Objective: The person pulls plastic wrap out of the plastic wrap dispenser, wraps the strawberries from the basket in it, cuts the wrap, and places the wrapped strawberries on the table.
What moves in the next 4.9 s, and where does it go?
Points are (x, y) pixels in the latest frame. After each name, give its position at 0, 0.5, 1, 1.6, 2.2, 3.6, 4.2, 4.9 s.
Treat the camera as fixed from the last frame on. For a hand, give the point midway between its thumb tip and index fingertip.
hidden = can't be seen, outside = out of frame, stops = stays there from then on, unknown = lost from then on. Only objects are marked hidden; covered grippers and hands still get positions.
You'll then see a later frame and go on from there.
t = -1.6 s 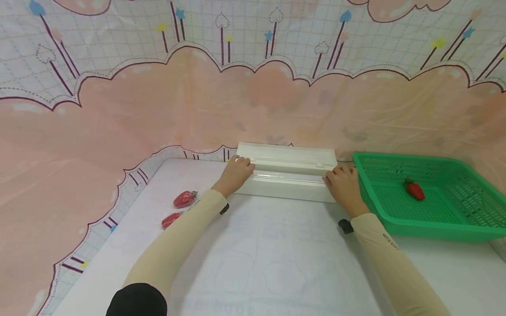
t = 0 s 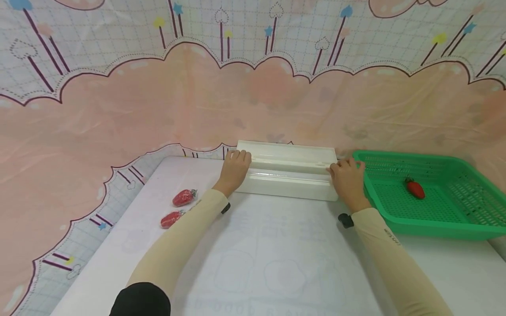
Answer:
clear plastic wrap sheet: (288, 174) (289, 171) (289, 170) (289, 170) (287, 168) (289, 161) (289, 159) (292, 167)
left hand: (242, 158) (242, 154) (243, 157) (235, 157) (233, 150) (231, 136) (230, 133) (229, 148)
right hand: (325, 168) (326, 164) (328, 159) (328, 155) (330, 153) (341, 142) (345, 139) (351, 153)

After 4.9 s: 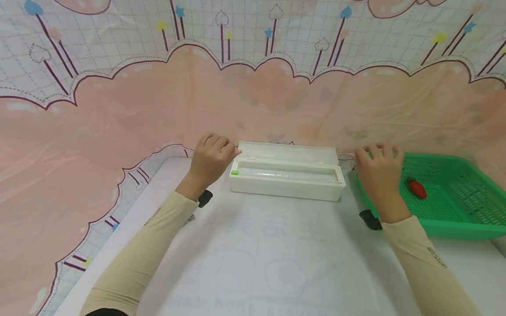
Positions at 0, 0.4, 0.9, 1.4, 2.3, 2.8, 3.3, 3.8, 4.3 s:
clear plastic wrap sheet: (292, 167) (291, 185) (287, 208) stops
left hand: (230, 149) (228, 192) (227, 226) (226, 231) (238, 226) (257, 230) (256, 226) stops
right hand: (351, 153) (349, 190) (337, 229) (330, 236) (326, 236) (325, 237) (326, 236) (332, 204) (366, 168)

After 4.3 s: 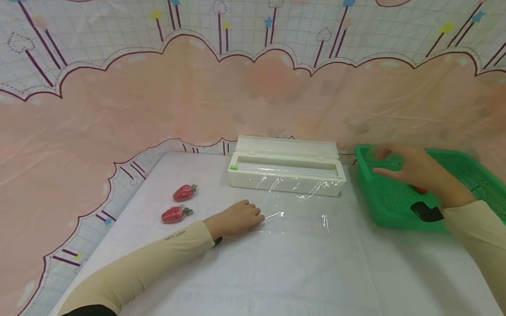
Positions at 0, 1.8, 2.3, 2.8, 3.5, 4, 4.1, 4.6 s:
red strawberry: (421, 189) (421, 189) (421, 189) (407, 180) (380, 178) (373, 175) stops
left hand: (252, 223) (241, 220) stops
right hand: (367, 164) (424, 161) (423, 169) (413, 172) (378, 176) (363, 178) stops

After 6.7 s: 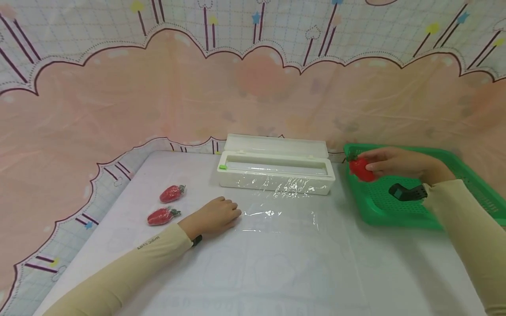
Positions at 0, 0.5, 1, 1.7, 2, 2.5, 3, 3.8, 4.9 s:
red strawberry: (363, 169) (326, 179) (296, 194) (275, 212) stops
left hand: (231, 221) (232, 220) (231, 220) (232, 220) (232, 220) (231, 220) (231, 220) (231, 221) (221, 224)
right hand: (355, 164) (319, 176) (290, 192) (269, 209) (268, 211) (267, 214) (268, 212) (277, 212) (310, 228)

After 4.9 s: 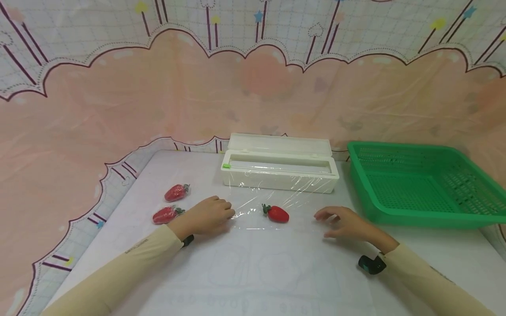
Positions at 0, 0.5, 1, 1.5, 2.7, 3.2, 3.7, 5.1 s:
clear plastic wrap sheet: (278, 202) (279, 202) (279, 202) (279, 198) (279, 195) (279, 193) stops
left hand: (224, 223) (222, 223) (223, 220) (224, 209) (227, 203) (268, 211) (269, 212) (271, 204)
right hand: (313, 227) (322, 231) (323, 230) (326, 221) (318, 210) (281, 215) stops

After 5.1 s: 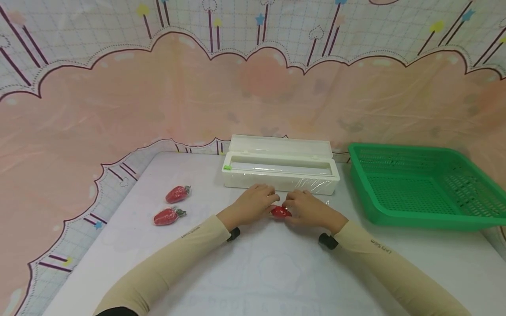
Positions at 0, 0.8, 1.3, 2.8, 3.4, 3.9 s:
red strawberry: (280, 212) (283, 209) (280, 205) (282, 199) stops
right hand: (279, 215) (280, 210) (281, 207) (278, 200) stops

